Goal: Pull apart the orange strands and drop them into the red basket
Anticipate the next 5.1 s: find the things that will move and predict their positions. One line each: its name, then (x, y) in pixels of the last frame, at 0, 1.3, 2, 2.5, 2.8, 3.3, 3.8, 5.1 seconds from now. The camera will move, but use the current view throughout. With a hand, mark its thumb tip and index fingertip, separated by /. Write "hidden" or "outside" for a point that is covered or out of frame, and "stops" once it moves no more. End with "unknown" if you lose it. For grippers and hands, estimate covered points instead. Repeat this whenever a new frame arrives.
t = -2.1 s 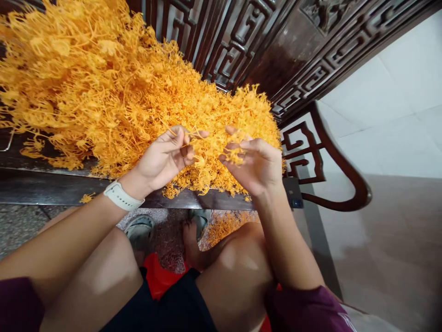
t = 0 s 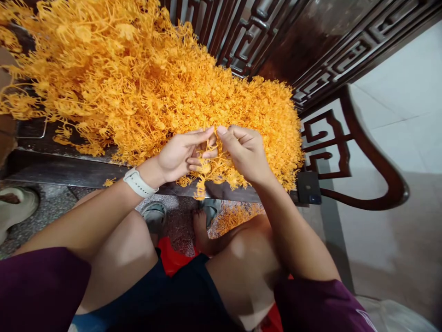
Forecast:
orange plastic sprig: (211, 161) (206, 201) (191, 224) (167, 146) (181, 150) (206, 166) (214, 190) (216, 186)
left hand: (216, 129)/(211, 143) (226, 183)/(193, 190) (216, 229)/(188, 212) (174, 98)/(169, 120) (179, 98)/(175, 131) (219, 172)/(194, 173) (214, 196)/(206, 202) (220, 195)/(208, 199)
right hand: (219, 128)/(225, 151) (211, 199)/(242, 196) (261, 228)/(273, 218) unknown

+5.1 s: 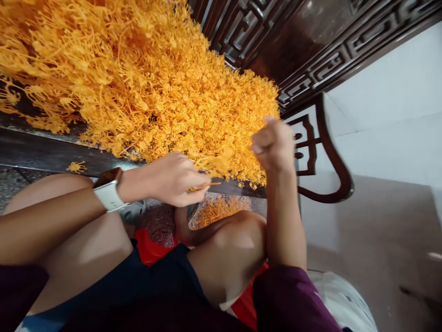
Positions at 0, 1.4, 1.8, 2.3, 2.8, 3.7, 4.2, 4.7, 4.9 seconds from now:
orange plastic sprig: (200, 175) (217, 144) (210, 133) (204, 139) (210, 148) (197, 133) (209, 148) (227, 155) (249, 129)
left hand: (203, 184)/(192, 188) (208, 157)/(207, 147) (190, 139)/(194, 143) (192, 148)/(188, 156) (197, 150)/(195, 154) (192, 140)/(192, 144) (199, 158)/(188, 167) (331, 156)/(346, 149) (248, 143)/(258, 141)
right hand: (287, 116)/(280, 143) (249, 146)/(253, 151) (307, 150)/(298, 157) (236, 147)/(245, 133) (230, 157)/(231, 159) (259, 135)/(271, 121) (220, 158)/(221, 162) (308, 136)/(311, 133) (295, 139)/(277, 145)

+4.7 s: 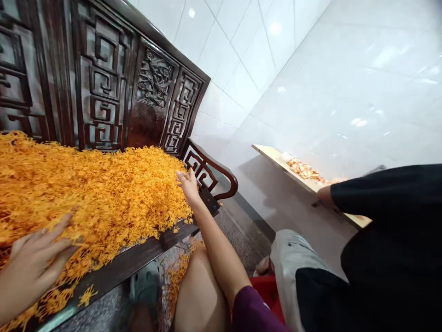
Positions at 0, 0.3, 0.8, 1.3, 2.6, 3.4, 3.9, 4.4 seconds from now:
orange plastic sprig: (77, 235) (115, 193) (131, 182) (88, 178) (61, 180) (91, 187) (82, 185) (94, 193)
left hand: (169, 182)/(174, 174) (122, 203)/(133, 195) (118, 195)/(128, 190) (86, 182)/(93, 181) (66, 178)/(74, 186) (92, 194)/(99, 196) (86, 189)/(90, 195) unknown
right hand: (175, 168)/(182, 164) (156, 179)/(156, 186) (139, 188)/(150, 197) (133, 187)/(127, 197) (109, 171)/(98, 182) (97, 183)/(103, 186) (23, 279)/(11, 278) (112, 191)/(111, 194)

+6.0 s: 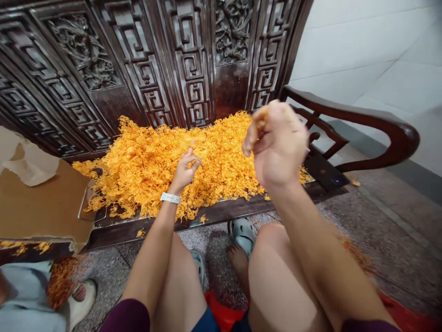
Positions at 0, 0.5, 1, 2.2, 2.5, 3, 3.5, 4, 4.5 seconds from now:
orange plastic sprig: (198, 157) (210, 163) (200, 155) (192, 170) (207, 154) (213, 156) (211, 164) stops
left hand: (202, 162)/(203, 168) (214, 167)/(211, 175) (196, 156)/(202, 156) (182, 154)/(181, 154) (197, 152)/(198, 152) (214, 156)/(216, 156) (217, 159)/(216, 164) (221, 164)/(218, 170) (216, 165)/(211, 173)
right hand: (253, 110)/(242, 124) (223, 134)/(222, 144) (217, 139)/(221, 146) (188, 161)/(197, 171) (222, 135)/(226, 146) (216, 144)/(218, 148) (218, 142)/(223, 148) (232, 128)/(228, 127) (214, 151)/(216, 158)

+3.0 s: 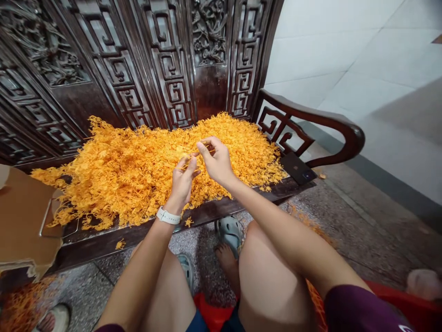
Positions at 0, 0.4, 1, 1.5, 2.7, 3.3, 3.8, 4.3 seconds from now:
orange plastic sprig: (194, 157) (193, 165) (191, 166) (194, 166) hidden (184, 161) (164, 159) (183, 163)
left hand: (195, 157)/(198, 156) (199, 159)/(198, 164) (203, 164)/(200, 170) (199, 165)/(194, 174) unknown
right hand: (197, 144)/(199, 148) (199, 143)/(204, 148) (213, 128)/(210, 127) (196, 151)/(198, 158) (175, 225)/(186, 214) (185, 163)/(195, 165) (184, 148)/(180, 158) (182, 169)/(186, 172)

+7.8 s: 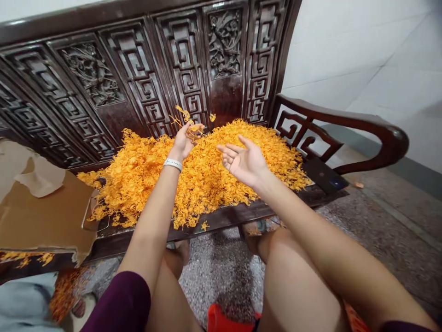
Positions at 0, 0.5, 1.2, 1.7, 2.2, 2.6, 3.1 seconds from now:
orange plastic sprig: (188, 123) (210, 154) (174, 121) (200, 132) (210, 123) (221, 129) (217, 116)
left hand: (189, 122)/(201, 125) (211, 169)/(229, 153) (190, 123)/(189, 121) (203, 158)/(211, 154) (221, 155)/(218, 148) (223, 154)/(224, 145) (232, 129)/(232, 139)
right hand: (235, 136)/(228, 144) (215, 152)/(217, 162) (220, 144)/(211, 150) (224, 143)/(218, 151) (232, 152)/(238, 151) (241, 141)/(242, 148) (237, 142)/(245, 145)

